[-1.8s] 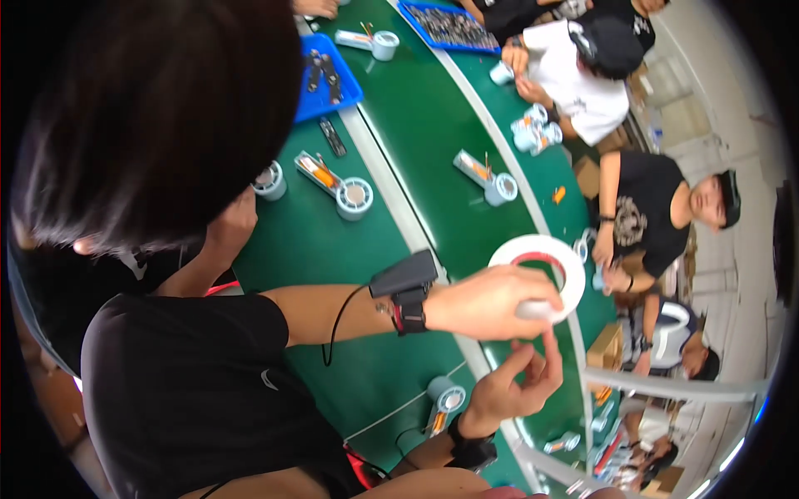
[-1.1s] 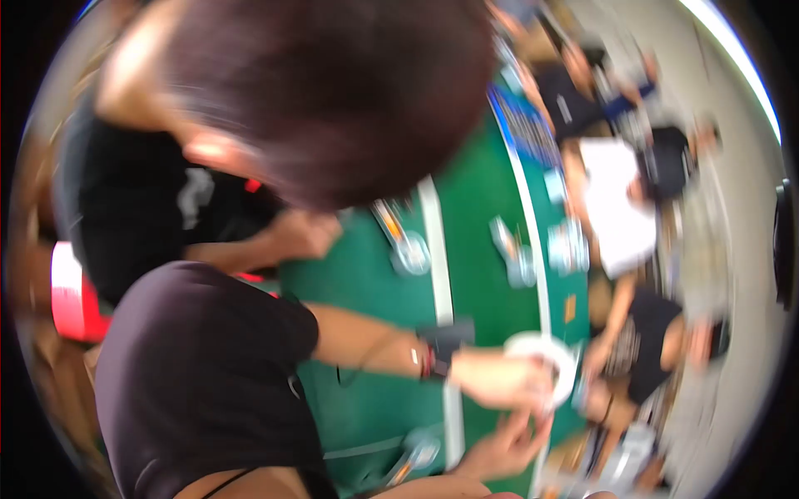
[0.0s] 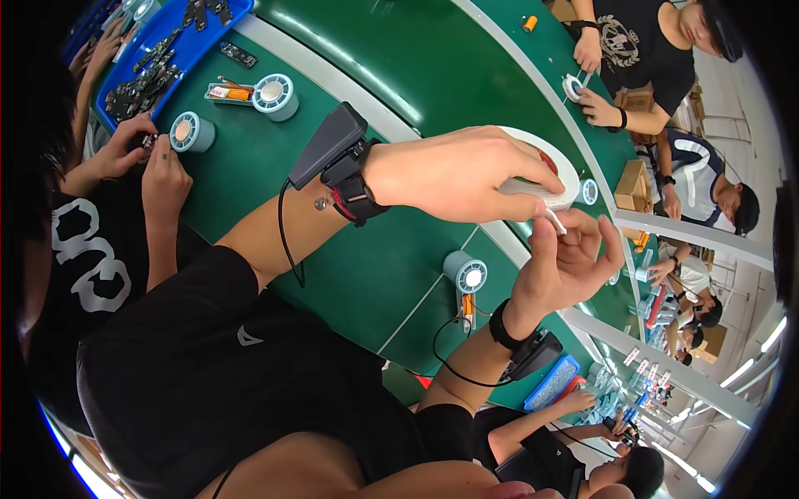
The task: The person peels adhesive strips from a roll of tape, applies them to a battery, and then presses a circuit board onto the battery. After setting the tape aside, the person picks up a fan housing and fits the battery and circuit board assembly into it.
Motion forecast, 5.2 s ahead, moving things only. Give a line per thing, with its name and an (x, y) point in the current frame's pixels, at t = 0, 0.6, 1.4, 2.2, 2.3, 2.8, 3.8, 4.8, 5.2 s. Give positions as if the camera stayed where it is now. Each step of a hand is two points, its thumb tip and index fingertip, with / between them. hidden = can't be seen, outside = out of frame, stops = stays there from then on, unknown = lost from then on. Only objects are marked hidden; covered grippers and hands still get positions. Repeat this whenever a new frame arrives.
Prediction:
white tape roll with red core: (537, 171) (528, 102) (528, 86) (524, 66) (521, 61) (525, 89) (524, 168) (516, 121) (518, 119)
left hand: (529, 204)/(553, 188) (514, 105)/(536, 104) (514, 93)/(529, 84) (514, 77)/(527, 66) (509, 74)/(523, 63) (516, 85)/(532, 75) (518, 213)/(555, 199) (510, 134)/(526, 121) (514, 134)/(526, 119)
right hand: (547, 219)/(604, 218) (578, 185)/(600, 188) (530, 134)/(548, 134) (504, 99)/(533, 91) (507, 96)/(537, 87) (506, 98)/(530, 94) (534, 222)/(551, 227) (529, 178)/(553, 173) (518, 167)/(552, 150)

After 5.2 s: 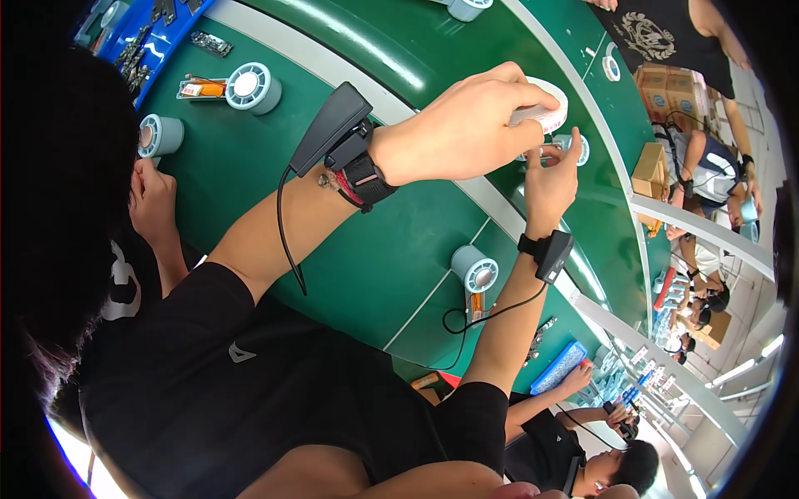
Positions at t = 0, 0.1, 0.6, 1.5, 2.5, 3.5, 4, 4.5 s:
white tape roll with red core: (539, 107) (542, 104) (539, 97) (573, 176) (581, 153) (569, 143) (572, 188) (566, 185)
left hand: (535, 126)/(549, 107) (536, 124)/(550, 104) (536, 119)/(550, 96) (558, 211)/(589, 151) (565, 205)/(599, 136) (569, 195)/(601, 165) (578, 232)/(603, 206) (559, 227)/(594, 197)
right hand: (532, 150)/(570, 133) (530, 147)/(572, 128) (526, 127)/(560, 121) (582, 217)/(594, 205) (557, 200)/(584, 190) (570, 191)/(583, 185) (580, 191)/(596, 194) (567, 225)/(591, 212)

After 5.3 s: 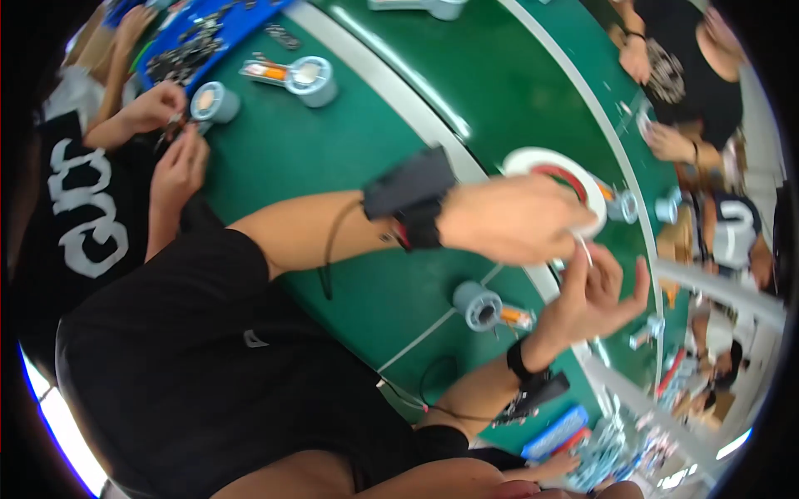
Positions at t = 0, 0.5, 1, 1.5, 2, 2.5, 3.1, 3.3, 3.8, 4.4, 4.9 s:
white tape roll with red core: (554, 191) (556, 93) (535, 62) (540, 52) (542, 51) (556, 104) (540, 84) (563, 135) (575, 233) (572, 244) (569, 187)
small white adhesive strip: hidden hidden hidden hidden hidden hidden hidden hidden (575, 265) (569, 268) (608, 272)
left hand: (559, 232)/(581, 206) (539, 97)/(553, 90) (518, 66)/(536, 55) (519, 53)/(535, 41) (527, 52)/(542, 40) (572, 132)/(578, 98) (566, 125)/(586, 84) (570, 183)/(608, 151) (561, 255)/(586, 244) (547, 250)/(568, 247) (563, 214)/(589, 184)
right hand: (580, 247)/(625, 256) (604, 180)/(622, 185) (572, 152)/(592, 152) (555, 131)/(589, 123) (557, 122)/(587, 119) (572, 95)/(566, 91) (604, 142)/(627, 133) (579, 197)/(609, 187) (567, 267)/(606, 271) (561, 264)/(614, 257) (615, 285)/(639, 274)

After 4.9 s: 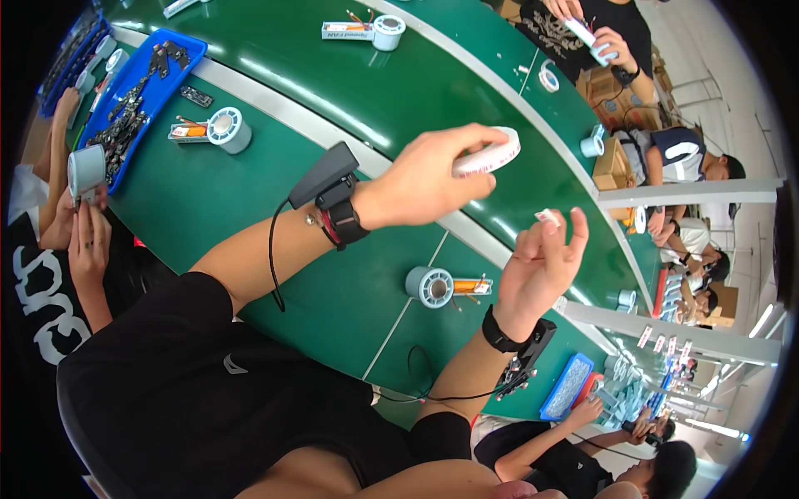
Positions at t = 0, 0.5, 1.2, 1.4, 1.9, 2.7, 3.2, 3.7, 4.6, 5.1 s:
white tape roll with red core: (487, 152) (504, 177) (504, 177) (479, 135) (461, 118) (471, 113) (441, 183) (410, 201) stops
light blue fan housing with orange battery: hidden hidden (538, 161) (538, 161) (538, 161) (538, 161) (538, 161) (473, 111) (448, 77) (426, 68)
small white adhesive strip: (547, 217) (518, 209) (519, 205) (546, 200) (524, 151) hidden hidden hidden hidden hidden
left hand: (482, 177)/(501, 142) (506, 211)/(520, 164) (493, 208)/(515, 172) (474, 161)/(487, 128) (456, 141)/(467, 104) (482, 149)/(501, 127) (477, 248)/(465, 231) (445, 136)/(449, 125) (407, 86)/(414, 79) (397, 82)/(407, 70)
right hand: (558, 226)/(581, 210) (520, 214)/(544, 201) (532, 210)/(547, 198) (544, 196)/(558, 189) (516, 157)/(524, 148) (543, 134)/(553, 129) (527, 89)/(534, 85) (470, 93)/(481, 87) (422, 79)/(443, 71) (436, 60)/(454, 60)

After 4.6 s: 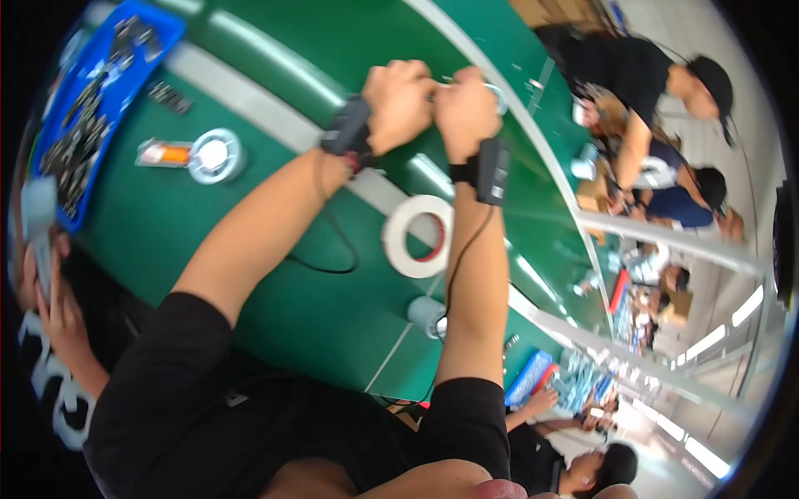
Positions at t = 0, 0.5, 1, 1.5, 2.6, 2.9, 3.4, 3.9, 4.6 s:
white tape roll with red core: (421, 236) (421, 236) (421, 236) (448, 241) (493, 269) (488, 266) (476, 259) (467, 263) (493, 275)
light blue fan housing with orange battery: (468, 94) (448, 80) (441, 67) (421, 57) hidden hidden hidden hidden hidden
left hand: (423, 97)/(432, 89) (412, 89)/(425, 77) (433, 79)/(441, 62) (431, 272)/(425, 249) (465, 310)/(496, 285) (463, 308)/(493, 284) (472, 309)/(478, 277) (468, 312)/(468, 280) (481, 322)/(480, 289)
right hand: (438, 89)/(462, 83) (459, 71)/(476, 71) (528, 162)/(538, 150) (505, 273)/(521, 261) (503, 309)/(537, 304) (500, 309)/(533, 307) (501, 296)/(531, 285) (510, 303)/(511, 274) (547, 315)/(543, 303)

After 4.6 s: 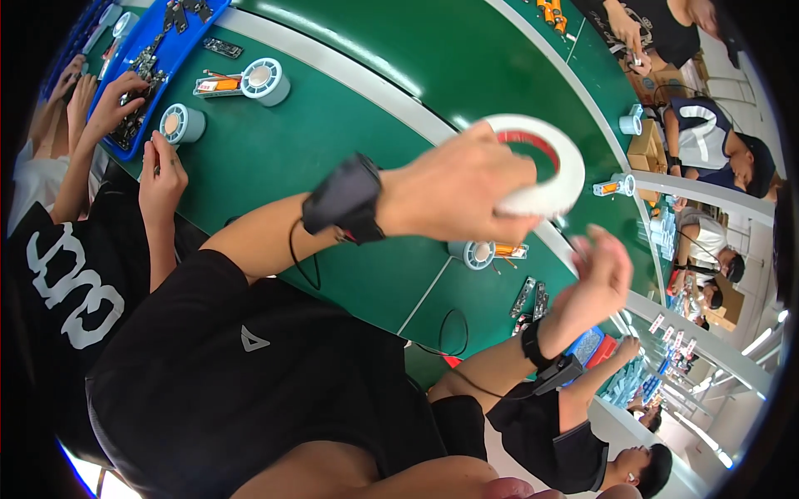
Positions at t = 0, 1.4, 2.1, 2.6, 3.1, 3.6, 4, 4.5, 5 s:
white tape roll with red core: (527, 166) (516, 163) (503, 100) (494, 100) (491, 90) (493, 76) (507, 93) (497, 103) (474, 46)
left hand: (521, 231)/(517, 192) (516, 198)/(528, 177) (509, 130)/(507, 115) (508, 139)/(510, 118) (511, 132)/(506, 112) (516, 124)/(517, 92) (516, 140)/(535, 107) (509, 145)/(513, 130) (485, 65)/(480, 74)
right hand: (596, 245)/(592, 234) (536, 219)/(592, 214) (577, 138)/(591, 128) (564, 125)/(588, 112) (559, 115)/(575, 103) (581, 117)/(589, 106) (521, 156)/(547, 134) (516, 155)/(550, 149) (572, 85)/(591, 92)

